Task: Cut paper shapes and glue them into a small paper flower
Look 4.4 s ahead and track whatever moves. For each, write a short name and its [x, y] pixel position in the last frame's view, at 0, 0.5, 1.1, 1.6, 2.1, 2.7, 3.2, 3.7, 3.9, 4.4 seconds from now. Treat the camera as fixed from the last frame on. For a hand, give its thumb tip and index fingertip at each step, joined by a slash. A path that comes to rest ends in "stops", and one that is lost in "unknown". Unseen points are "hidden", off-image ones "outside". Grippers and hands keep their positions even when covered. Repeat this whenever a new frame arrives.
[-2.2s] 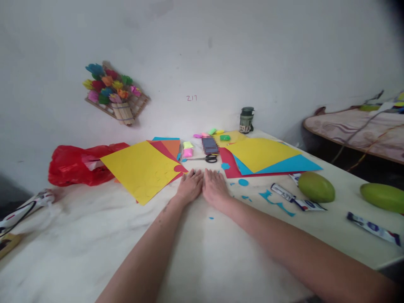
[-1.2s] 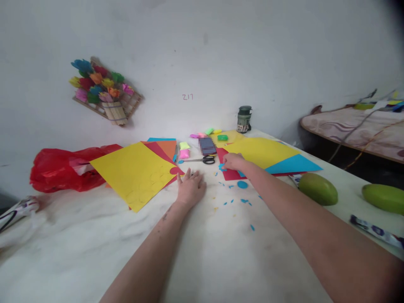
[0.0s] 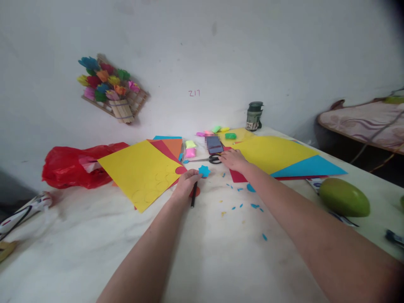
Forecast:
blue paper flower cutout: [204, 172] [197, 169] [185, 173] [182, 174] [193, 181] [198, 176] [199, 181] [196, 184] stops
yellow paper flower cutout: hidden [201, 160] [192, 182] [188, 182] [196, 191] [201, 190] [192, 185] [191, 185] [192, 186] [195, 190]
left hand: [203, 175]/[202, 177] [196, 172]/[195, 173] [186, 180]/[183, 179] [186, 181]/[182, 182] [196, 188]/[190, 188] [201, 188]/[195, 188] [193, 185]/[190, 184] [193, 187]/[192, 183] [194, 188]/[193, 184] [198, 186]/[194, 188]
right hand: [219, 157]/[220, 156] [212, 176]/[204, 163] [206, 190]/[192, 176] [205, 177]/[197, 168] [201, 174]/[201, 182] [202, 176]/[204, 180] [202, 181]/[205, 182] [199, 184]/[203, 185] [199, 184]/[203, 181] [199, 181]/[203, 185]

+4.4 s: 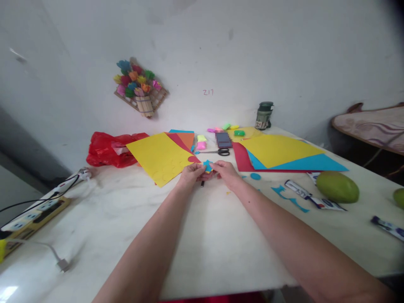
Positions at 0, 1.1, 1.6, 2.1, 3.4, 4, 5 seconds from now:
blue paper flower cutout: [208, 166] [197, 162] [196, 162] [187, 159] [198, 164] [203, 171] [201, 169]
yellow paper flower cutout: [206, 169] [209, 165] [214, 166] [214, 169] [215, 168] [215, 168] hidden
black-handled scissors: [217, 151] [217, 151] [217, 151] [217, 151] [217, 151] [216, 155] [211, 159]
left hand: [208, 167]/[205, 170] [199, 162]/[199, 165] [197, 164]/[197, 165] [192, 160]/[189, 162] [200, 164]/[200, 165] [205, 171]/[205, 173] [205, 169]/[205, 171]
right hand: [210, 164]/[212, 169] [213, 165]/[213, 165] [219, 165]/[218, 166] [214, 166]/[214, 167] [224, 154]/[221, 154] [210, 160]/[213, 156] [209, 167]/[209, 159]

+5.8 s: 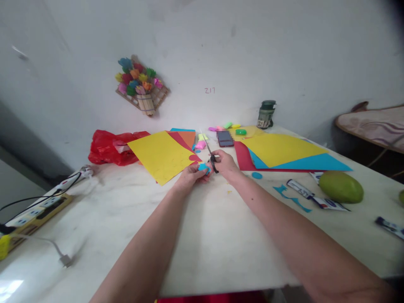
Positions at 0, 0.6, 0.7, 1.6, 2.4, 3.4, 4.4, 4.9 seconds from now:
blue paper flower cutout: [203, 168] [193, 161] stops
black-handled scissors: [211, 157] [209, 162] [209, 164] [210, 167] stops
left hand: [207, 170]/[210, 172] [197, 163]/[199, 162] stops
right hand: [206, 163]/[210, 155] [210, 167]/[212, 171] [210, 167]/[213, 173] [209, 171]/[214, 175] [209, 171]/[213, 176] [208, 171]/[213, 175] [208, 172]/[213, 175] [208, 175]/[210, 175]

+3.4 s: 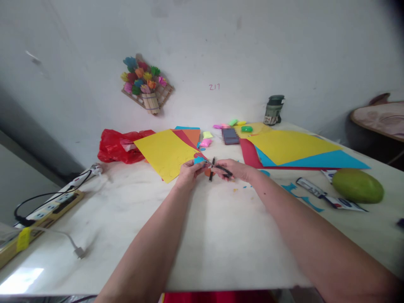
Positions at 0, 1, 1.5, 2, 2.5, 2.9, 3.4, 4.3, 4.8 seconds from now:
blue paper flower cutout: [199, 161] [198, 160] [198, 160] [198, 159] [199, 161] [204, 163] [209, 168] [204, 161] [197, 158]
black-handled scissors: [215, 165] [214, 165] [215, 165] [215, 165] [215, 163] [219, 158] [218, 157] [218, 156] [216, 160]
left hand: [204, 163]/[204, 162] [204, 163]/[204, 162] [203, 163]/[204, 161] [203, 163]/[204, 161] [203, 163]/[205, 162] [206, 165]/[208, 166] [211, 169]/[213, 172] [207, 161]/[205, 164] [198, 159]/[198, 161]
right hand: [213, 169]/[218, 173] [213, 170]/[219, 173] [213, 172]/[216, 173] [214, 172]/[217, 173] [215, 167]/[217, 171] [215, 167]/[214, 158] [214, 165]/[213, 155] [214, 164]/[215, 158] [216, 165]/[220, 170]

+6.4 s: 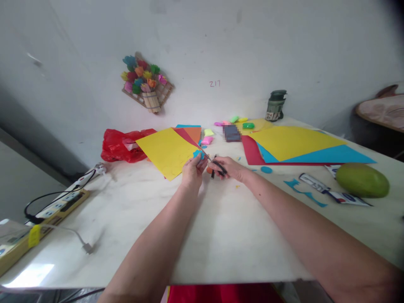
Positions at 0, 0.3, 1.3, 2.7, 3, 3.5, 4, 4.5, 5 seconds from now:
black-handled scissors: [213, 161] [213, 160] [228, 146] [215, 159] stops
right hand: [209, 166]/[212, 169] [208, 166]/[214, 170] [226, 150]/[227, 154] [214, 163]/[218, 169] stops

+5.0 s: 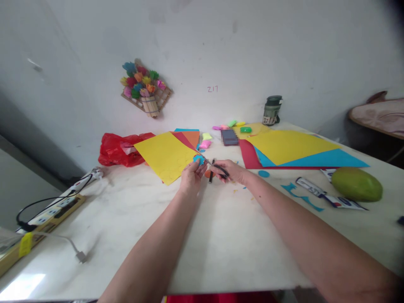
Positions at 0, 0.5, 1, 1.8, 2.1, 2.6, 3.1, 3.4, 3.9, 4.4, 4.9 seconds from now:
blue paper flower cutout: [199, 159] [199, 159] [199, 159] [208, 159] [209, 158] [210, 164] [208, 168] [207, 165] stops
black-handled scissors: [212, 165] [212, 165] [212, 165] [220, 154] [219, 153] [219, 156] [216, 158] [216, 159] [213, 162] stops
left hand: [199, 161]/[198, 161] [199, 161]/[198, 161] [199, 161]/[198, 161] [207, 162]/[208, 160] [209, 161]/[209, 159] [210, 165]/[209, 164] [209, 165]/[209, 169] [207, 163]/[207, 165] [205, 161]/[206, 163] [204, 162]/[204, 164] [203, 162]/[201, 165]
right hand: [211, 170]/[213, 173] [209, 171]/[213, 173] [209, 171]/[213, 173] [214, 162]/[215, 154] [213, 161]/[215, 153] [215, 165]/[214, 154] [213, 167]/[211, 158] [214, 163]/[212, 164] [212, 168]/[212, 171] stops

